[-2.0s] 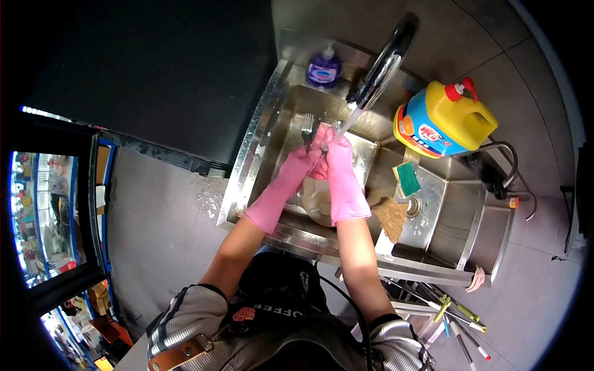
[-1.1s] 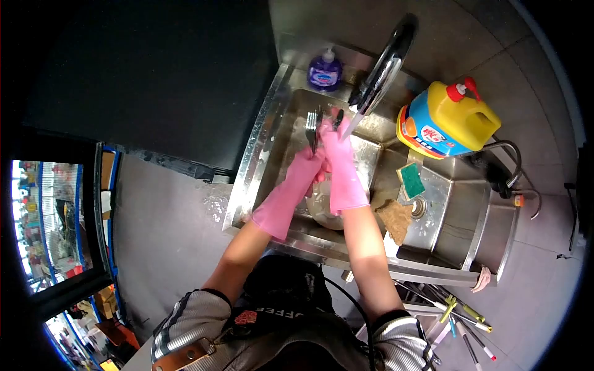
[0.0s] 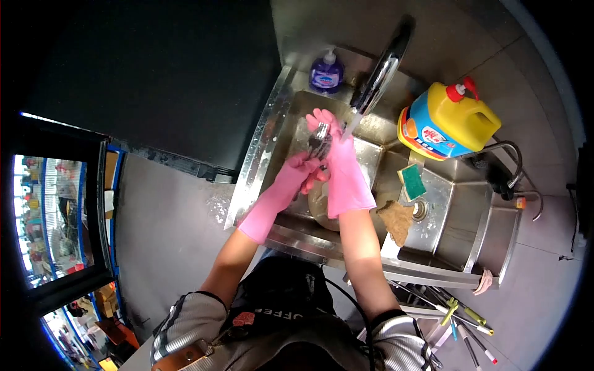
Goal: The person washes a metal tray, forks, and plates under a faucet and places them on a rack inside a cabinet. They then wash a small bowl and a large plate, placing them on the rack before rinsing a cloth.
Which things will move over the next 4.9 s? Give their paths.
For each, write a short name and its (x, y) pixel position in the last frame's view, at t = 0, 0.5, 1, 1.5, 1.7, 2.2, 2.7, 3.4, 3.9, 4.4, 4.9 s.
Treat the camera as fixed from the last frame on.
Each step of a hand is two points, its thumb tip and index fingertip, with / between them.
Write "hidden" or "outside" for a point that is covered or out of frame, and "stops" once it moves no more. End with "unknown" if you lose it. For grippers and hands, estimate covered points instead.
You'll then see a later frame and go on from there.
bunch of metal cutlery: (318, 147) (342, 148) (367, 149) (371, 148) (376, 152) (335, 148) (337, 145) (363, 143) (368, 144) (349, 137) (346, 145)
left hand: (317, 161)/(322, 163) (344, 151)/(342, 164) (351, 145)/(354, 138) (346, 118)/(358, 123) (361, 121)/(375, 128) (330, 147)/(324, 160) (323, 153)/(324, 163) (315, 124)/(336, 124) (336, 130)/(348, 135) (327, 147)/(329, 158) (314, 142)/(327, 150)
right hand: (339, 119)/(323, 112) (339, 133)/(335, 130) (398, 136)/(390, 131) (408, 151)/(400, 142) (412, 154)/(402, 147) (345, 128)/(337, 122) (345, 126)/(337, 116) (389, 125)/(377, 132) (356, 128)/(353, 124) (345, 125)/(330, 129) (362, 123)/(357, 123)

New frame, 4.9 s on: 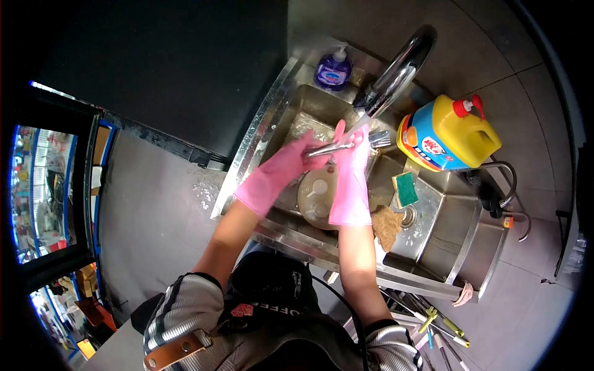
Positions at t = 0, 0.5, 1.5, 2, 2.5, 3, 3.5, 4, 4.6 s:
bunch of metal cutlery: (345, 145) (379, 149) (326, 146) (340, 141) (346, 143) (372, 142) (378, 165) (423, 217) (502, 283)
left hand: (313, 138)/(326, 148) (356, 136)/(352, 147) (313, 159)/(326, 175) (323, 158)/(328, 161) (322, 135)/(332, 143) (350, 130)/(357, 139) (346, 138)/(350, 145) (324, 168)/(326, 167) (310, 179)/(316, 180)
right hand: (364, 125)/(359, 124) (402, 136)/(392, 146) (338, 120)/(328, 116) (347, 119)/(339, 117) (364, 125)/(356, 125) (353, 134)/(345, 139) (385, 155)/(372, 153) (437, 203)/(423, 197) (511, 272)/(501, 264)

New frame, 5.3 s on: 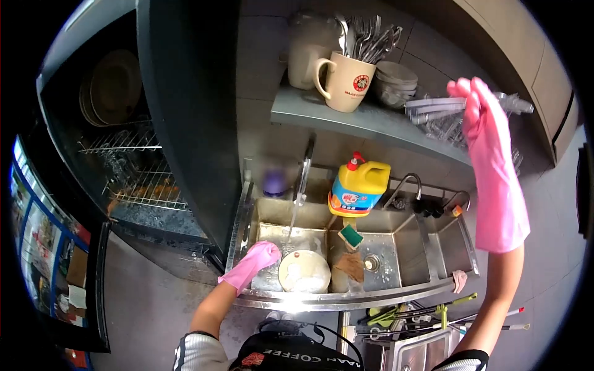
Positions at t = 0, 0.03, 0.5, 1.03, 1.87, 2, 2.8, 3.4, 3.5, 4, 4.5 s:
bunch of metal cutlery: (462, 106) (461, 94) (388, 24) (360, 41) hidden hidden hidden hidden hidden hidden hidden
tiny white cup: (294, 270) (294, 270) (294, 270) (294, 270) (294, 270) (294, 270) (292, 269) (284, 242) (282, 240) (284, 245) (291, 246)
left hand: (277, 255)/(272, 257) (277, 254)/(272, 257) (271, 253)/(266, 257) (273, 249)/(267, 255) (276, 248)/(274, 253) (272, 251)/(272, 253) (269, 257)/(269, 256) (273, 256)/(272, 255) (274, 254)/(275, 254) (270, 258)/(270, 257) (294, 233)/(298, 237)
right hand: (478, 79)/(463, 81) (475, 68)/(460, 70) outside/(374, 7) (353, 14)/(353, 22) (447, 75)/(438, 65) (415, 146)/(410, 137) (289, 270)/(289, 267) (283, 242)/(280, 235) (281, 239)/(279, 233) (288, 242)/(285, 238) (290, 231)/(286, 242)

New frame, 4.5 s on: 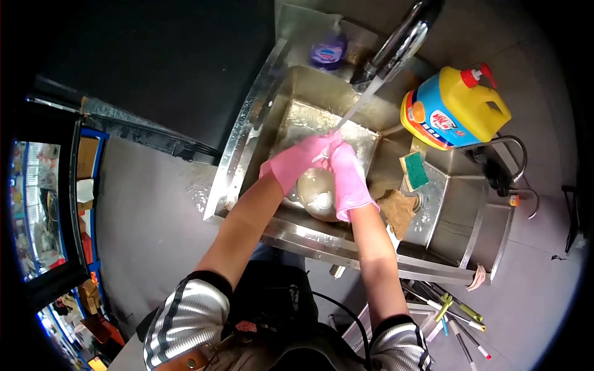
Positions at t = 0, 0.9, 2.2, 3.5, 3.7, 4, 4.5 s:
cream plate with red logo: (323, 190) (323, 190) (333, 181) (319, 166) (313, 151) (322, 143) (360, 147)
pair of tiny white cups: (325, 200) (325, 200) (329, 202) (337, 205) (338, 203) (342, 207) (342, 207)
left hand: (337, 136)/(341, 143) (323, 149)/(323, 150) (308, 176)/(303, 168) (313, 164)/(304, 156) (308, 158)/(294, 150) (299, 142)/(297, 140) (352, 141)/(355, 124)
right hand: (333, 129)/(322, 143) (351, 186)/(351, 182) (328, 199)/(330, 196) (329, 211)/(340, 208) (329, 194)/(336, 194) (345, 156)/(337, 156) (362, 165)/(376, 159)

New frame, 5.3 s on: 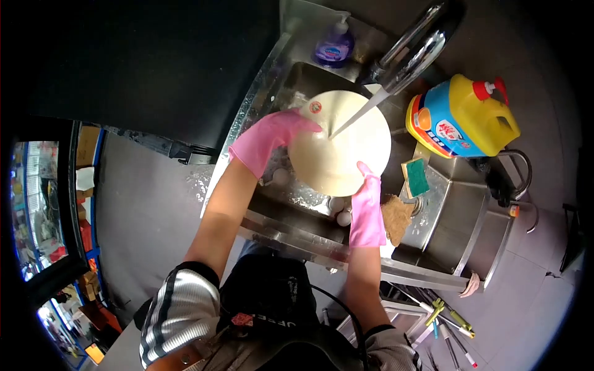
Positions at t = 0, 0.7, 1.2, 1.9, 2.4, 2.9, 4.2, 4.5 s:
cream plate with red logo: (340, 143) (318, 127) (328, 149) (361, 164) (360, 167) (310, 136) (342, 156) (354, 166)
left hand: (318, 131)/(322, 123) (307, 139)/(294, 127) (312, 141)/(318, 132) (363, 168)/(365, 139) (330, 154)/(341, 145) (299, 152)/(291, 129) (368, 146)/(375, 122) (336, 131)/(341, 129)
right hand: (359, 167)/(364, 155) (318, 100)/(330, 98) (353, 154)/(352, 147) (364, 189)/(378, 181) (380, 188)/(385, 178) (334, 145)/(338, 149) (360, 168)/(365, 161) (383, 181)/(386, 171)

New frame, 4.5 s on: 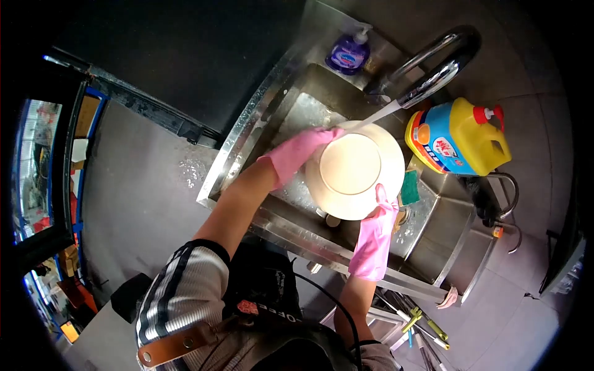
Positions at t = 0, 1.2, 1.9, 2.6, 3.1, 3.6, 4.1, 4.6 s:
cream plate with red logo: (354, 169) (324, 127) (353, 154) (361, 160) (335, 137) (345, 157) (307, 151) (289, 143)
left hand: (342, 134)/(345, 132) (322, 119)/(312, 107) (342, 169)/(336, 170) (347, 129)/(344, 111) (314, 134)/(320, 121) (315, 160)/(317, 147) (290, 156)/(295, 139) (266, 147)/(276, 117)
right hand: (379, 186)/(383, 177) (372, 157)/(369, 150) (352, 148)/(348, 153) (369, 192)/(372, 185) (366, 153)/(361, 148) (393, 165)/(397, 156) (396, 130)/(392, 135) (387, 85)/(390, 98)

